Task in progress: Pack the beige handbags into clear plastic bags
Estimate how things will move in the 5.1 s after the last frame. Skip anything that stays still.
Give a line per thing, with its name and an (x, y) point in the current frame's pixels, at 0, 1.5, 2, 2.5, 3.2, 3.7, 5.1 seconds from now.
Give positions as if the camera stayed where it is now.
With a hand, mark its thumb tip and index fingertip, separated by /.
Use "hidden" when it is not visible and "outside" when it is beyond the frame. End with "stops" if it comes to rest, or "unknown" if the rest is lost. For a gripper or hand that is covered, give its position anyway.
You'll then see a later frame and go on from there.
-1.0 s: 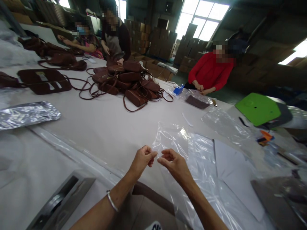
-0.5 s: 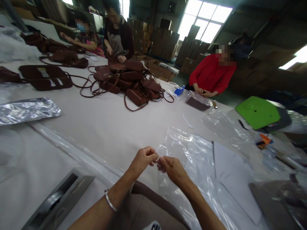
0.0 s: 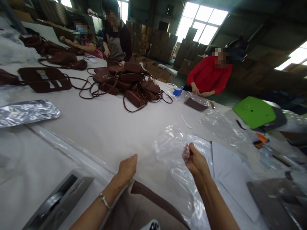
clear plastic bag: (180, 165) (161, 194) (154, 206) (160, 217) outside (156, 228) outside
beige handbag: (146, 210) outside outside outside outside (154, 229) outside
left hand: (134, 164)/(139, 159) (123, 193)/(131, 186) (119, 201)/(122, 213) (138, 212)/(137, 219) outside (123, 203)/(121, 207) outside

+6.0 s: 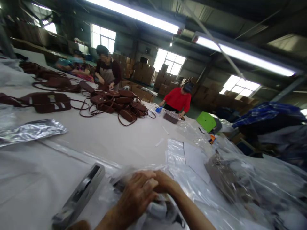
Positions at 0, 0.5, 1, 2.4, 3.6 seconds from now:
clear plastic bag: (146, 195) (157, 167) (150, 175) (155, 176) (161, 178)
beige handbag: (149, 201) (148, 191) (148, 182) (155, 181) (161, 185)
left hand: (154, 190)/(157, 182) (145, 152)/(147, 156) (156, 139)/(156, 141) (135, 155)/(135, 148) (156, 181)/(161, 160)
right hand: (153, 186)/(145, 179) (143, 179)/(137, 169) unknown

